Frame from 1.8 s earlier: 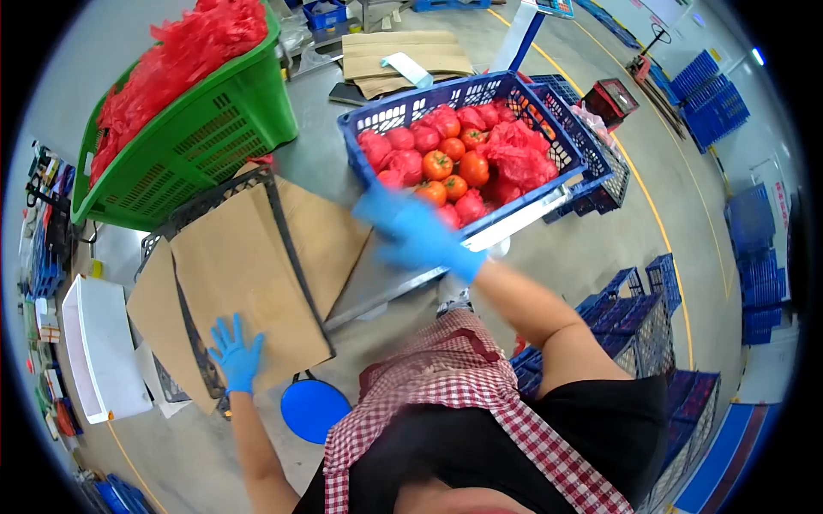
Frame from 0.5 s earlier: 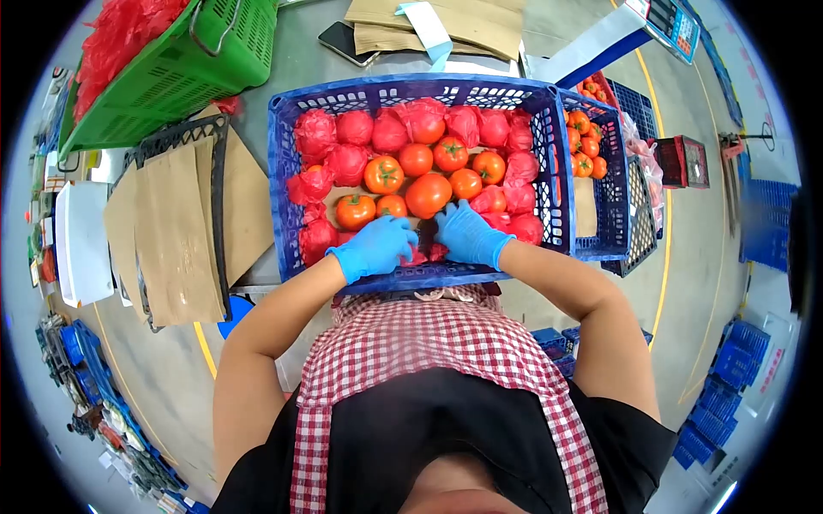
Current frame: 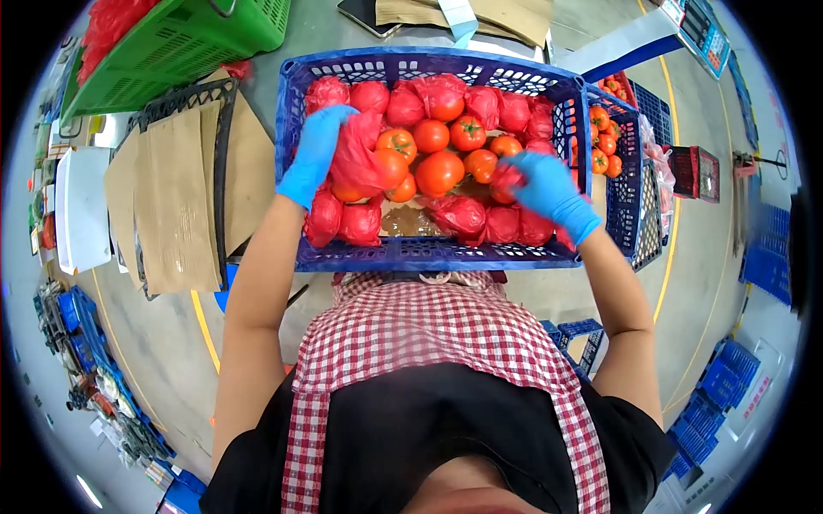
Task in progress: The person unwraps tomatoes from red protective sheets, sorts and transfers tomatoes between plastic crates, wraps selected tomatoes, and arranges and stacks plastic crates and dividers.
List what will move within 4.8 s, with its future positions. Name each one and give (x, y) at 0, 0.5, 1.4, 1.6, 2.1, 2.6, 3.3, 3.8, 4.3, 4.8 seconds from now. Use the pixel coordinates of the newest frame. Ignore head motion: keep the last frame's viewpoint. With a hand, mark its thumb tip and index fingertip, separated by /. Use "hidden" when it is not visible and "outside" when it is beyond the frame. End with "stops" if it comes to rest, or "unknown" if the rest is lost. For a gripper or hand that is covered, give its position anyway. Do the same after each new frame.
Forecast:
bunch of red wrapping sheets: (356, 154) (307, 152) (331, 145) (323, 173) (342, 231) (325, 194) (324, 171) (305, 200) (318, 215) (368, 150)
bunch of red wrapping sheets: (507, 184) (488, 177) (512, 204) (516, 187) (532, 172) (523, 182) (574, 148) (530, 180) (544, 181) (330, 135)
left hand: (346, 114)/(356, 113) (377, 144)/(368, 103) (339, 109)/(339, 98) (368, 240)/(367, 215) (377, 214)/(378, 212) (337, 161)/(325, 118) (333, 136)/(323, 130) (335, 221)/(338, 217) (337, 184)/(330, 182) (350, 83)/(378, 49)
right hand: (510, 186)/(505, 162) (505, 151)/(504, 145) (506, 221)/(496, 201) (499, 232)/(485, 224) (558, 156)/(560, 144) (533, 187)/(534, 170) (599, 121)/(603, 100) (526, 190)/(527, 178) (561, 158)/(554, 142) (363, 96)/(366, 74)

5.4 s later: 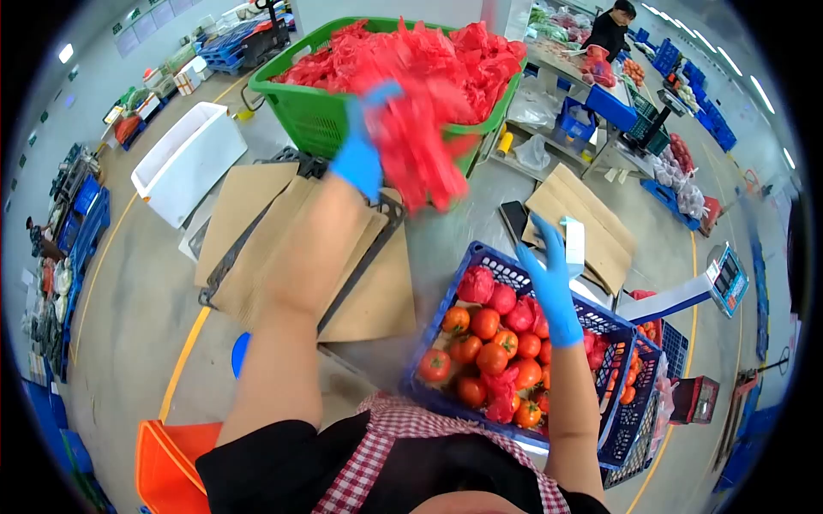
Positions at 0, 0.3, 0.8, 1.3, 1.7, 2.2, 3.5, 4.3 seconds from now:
bunch of red wrapping sheets: (414, 128) (379, 63) hidden hidden hidden hidden hidden hidden
red wrapping sheet: (500, 392) (500, 392) (499, 389) (532, 368) hidden hidden hidden hidden
large red tomato: (525, 373) (525, 373) (525, 373) (522, 372) (521, 371) (561, 382) (665, 408) (665, 405)
red tomato: (491, 359) (491, 359) (491, 359) (491, 359) (491, 359) (490, 359) (632, 390) (627, 396)
left hand: (389, 89)/(399, 77) (343, 38)/(332, 33) (489, 363)/(520, 343) (539, 396)/(545, 374) (480, 47)/outside (493, 362)/(508, 336) (651, 397)/(641, 387) (647, 379)/(643, 383)
right hand: (518, 251)/(532, 221) (566, 360)/(571, 350) (508, 398)/(517, 368) (543, 385)/(553, 367) (511, 390)/(535, 360) (551, 408)/(571, 362) (673, 420)/(654, 395) (675, 414)/(658, 391)

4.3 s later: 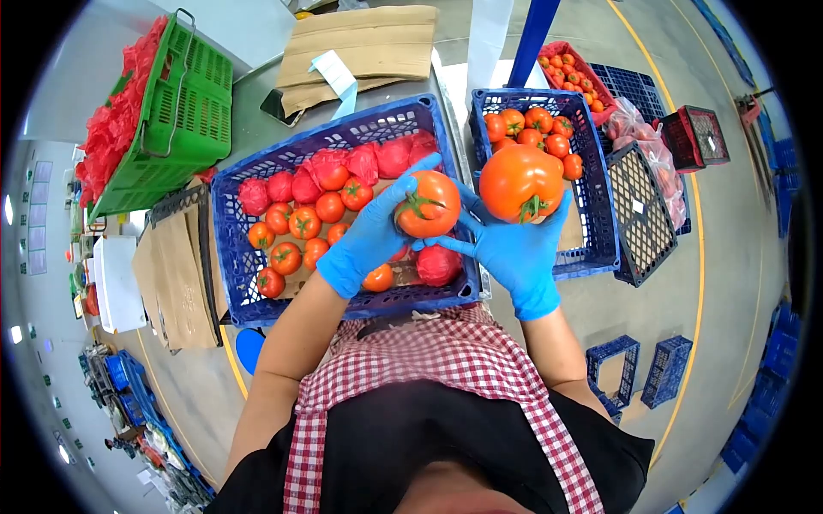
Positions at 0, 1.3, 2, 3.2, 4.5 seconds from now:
large red tomato: (521, 184) (542, 191) hidden hidden hidden
red tomato: (427, 204) (479, 207) (534, 170) hidden hidden
yellow-topped tomato: (305, 222) (305, 222) (305, 222) (270, 222) (551, 237)
red tomato: (279, 218) (279, 218) (274, 213) (249, 234) (550, 217)
left hand: (406, 170)/(436, 171) (431, 233)/(409, 170) (312, 227)/(282, 204) (207, 256)/(252, 206) (397, 198)/(389, 163)
right hand: (569, 188)/(483, 166) (579, 205)/(511, 172) (561, 178)/(554, 169) (311, 220)/(309, 207) (584, 233)/(561, 217)

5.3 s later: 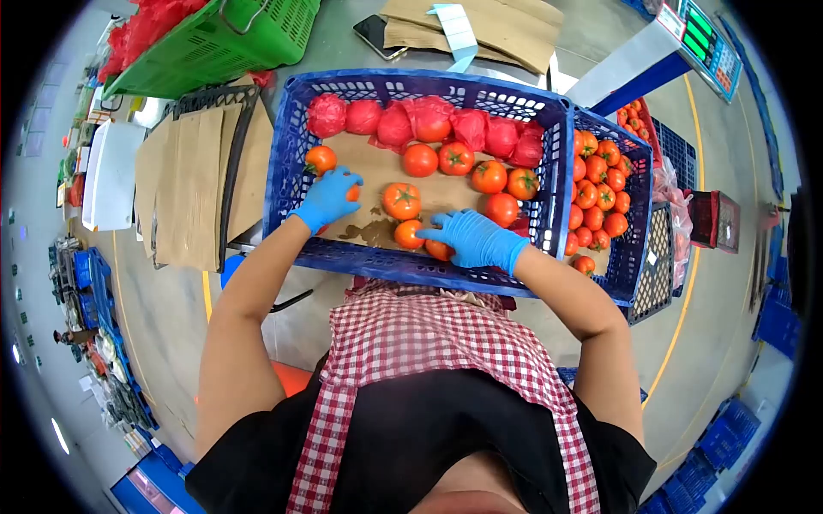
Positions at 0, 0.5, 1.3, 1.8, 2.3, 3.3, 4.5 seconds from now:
red tomato: (440, 247) (476, 188) (629, 208) (591, 245) hidden hidden hidden
orange-red tomato: (401, 200) (422, 201) (604, 231) (573, 265) (595, 263) hidden hidden
red tomato: (350, 193) (385, 222) (591, 175) (577, 233) hidden hidden hidden
small orange tomato: (409, 234) (409, 234) (409, 234) (409, 234) (438, 237) (446, 231) hidden
red tomato: (474, 234) (474, 234) (474, 234) (474, 234) (474, 234) (596, 205) hidden
red tomato: (500, 209) (500, 209) (500, 209) (500, 209) (500, 209) (488, 223) hidden
left hand: (357, 207)/(362, 177) (422, 224)/(425, 188) (644, 206)/(622, 192) (472, 200)/(462, 177) (453, 255)/(454, 221) (492, 215)/(490, 214) (453, 180)/(432, 139)
right hand: (451, 251)/(422, 232) (494, 165)/(460, 173) (663, 234)/(633, 190) (614, 254)/(590, 240) (630, 255)/(624, 247) (621, 218)/(592, 184) (603, 198)/(609, 178)

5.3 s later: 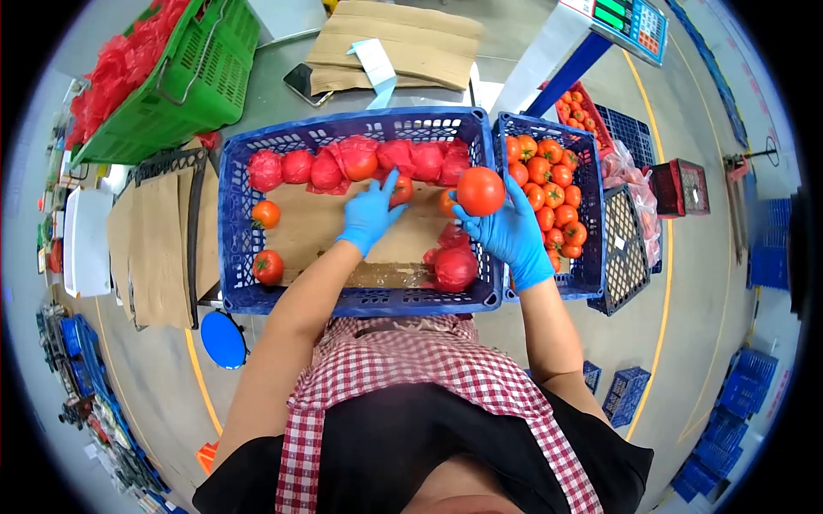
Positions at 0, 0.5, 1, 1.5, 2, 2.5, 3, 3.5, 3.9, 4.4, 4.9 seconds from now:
bunch of red wrapping sheets: hidden hidden hidden hidden hidden (391, 161) (391, 161) (391, 161) (391, 161) (391, 161) (361, 155)
red tomato: (480, 190) (490, 197) (519, 205) (585, 231) (574, 269) hidden hidden hidden hidden hidden hidden
red tomato: (400, 190) (391, 198) (414, 204) (553, 226) (552, 262) hidden hidden hidden hidden hidden hidden
orange-red tomato: (419, 201) (419, 201) (419, 201) (393, 217) (366, 234) (425, 233) (498, 241) (554, 275) hidden hidden hidden
orange-green tomato: (450, 202) (450, 202) (450, 202) (450, 202) (450, 202) (450, 202) (504, 193) (549, 253) hidden hidden hidden
red-wrapped tomato: (454, 269) (454, 269) (454, 269) (454, 269) (454, 269) (454, 269) (454, 269) (454, 269) (463, 263) (435, 220) (384, 210)
left hand: (406, 207)/(395, 170) (397, 218)/(386, 177) (413, 190)/(424, 206) (387, 241)/(379, 207) (391, 216)/(382, 203) (456, 214)/(448, 188) (516, 212)/(507, 204) (452, 258)/(443, 233) (458, 286)/(461, 243) (435, 207)/(435, 203) (403, 175)/(403, 147)
right hand: (512, 179)/(470, 174) (512, 205)/(485, 183) (553, 208)/(498, 195) (611, 239)/(577, 213) (582, 264)/(599, 260) (519, 211)/(519, 197) (536, 208)/(522, 185) (566, 255)/(562, 247) (560, 253)/(561, 249) (451, 183)/(448, 160) (414, 174)/(412, 148)

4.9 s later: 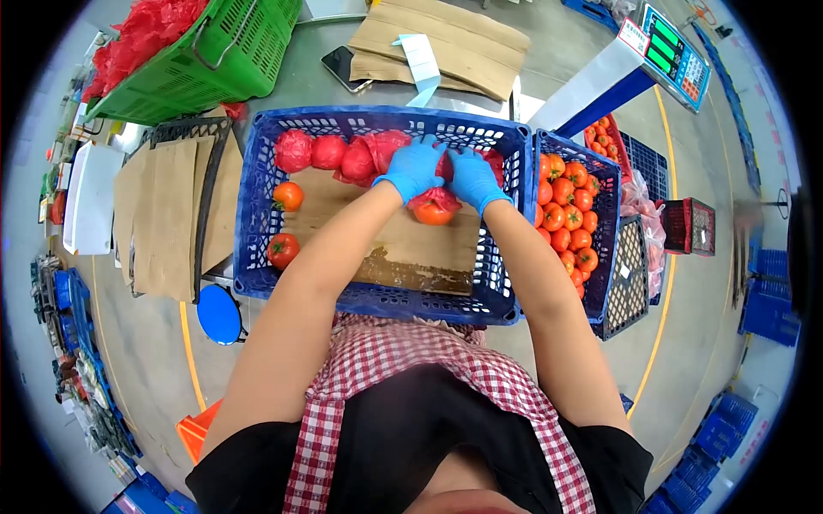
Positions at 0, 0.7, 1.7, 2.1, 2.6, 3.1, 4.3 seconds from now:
bunch of red wrapping sheets: (396, 150) (394, 180) (304, 157) (360, 187) (349, 168) (264, 185) (283, 105)
bunch of red wrapping sheets: (486, 167) (491, 198) (495, 176) (471, 124) (441, 124) (364, 154) (294, 90)
left hand: (438, 178)/(442, 149) (397, 140)/(379, 129) (291, 120)/(289, 109) (373, 184)/(381, 150) (341, 132)/(340, 126) (259, 155)/(253, 125) (239, 51)/(270, 24)
right hand: (448, 178)/(449, 152) (485, 163)/(490, 155) (507, 152)/(501, 143) (476, 85)/(495, 87) (450, 88)/(453, 69) (338, 159)/(333, 133) (260, 44)/(252, 23)

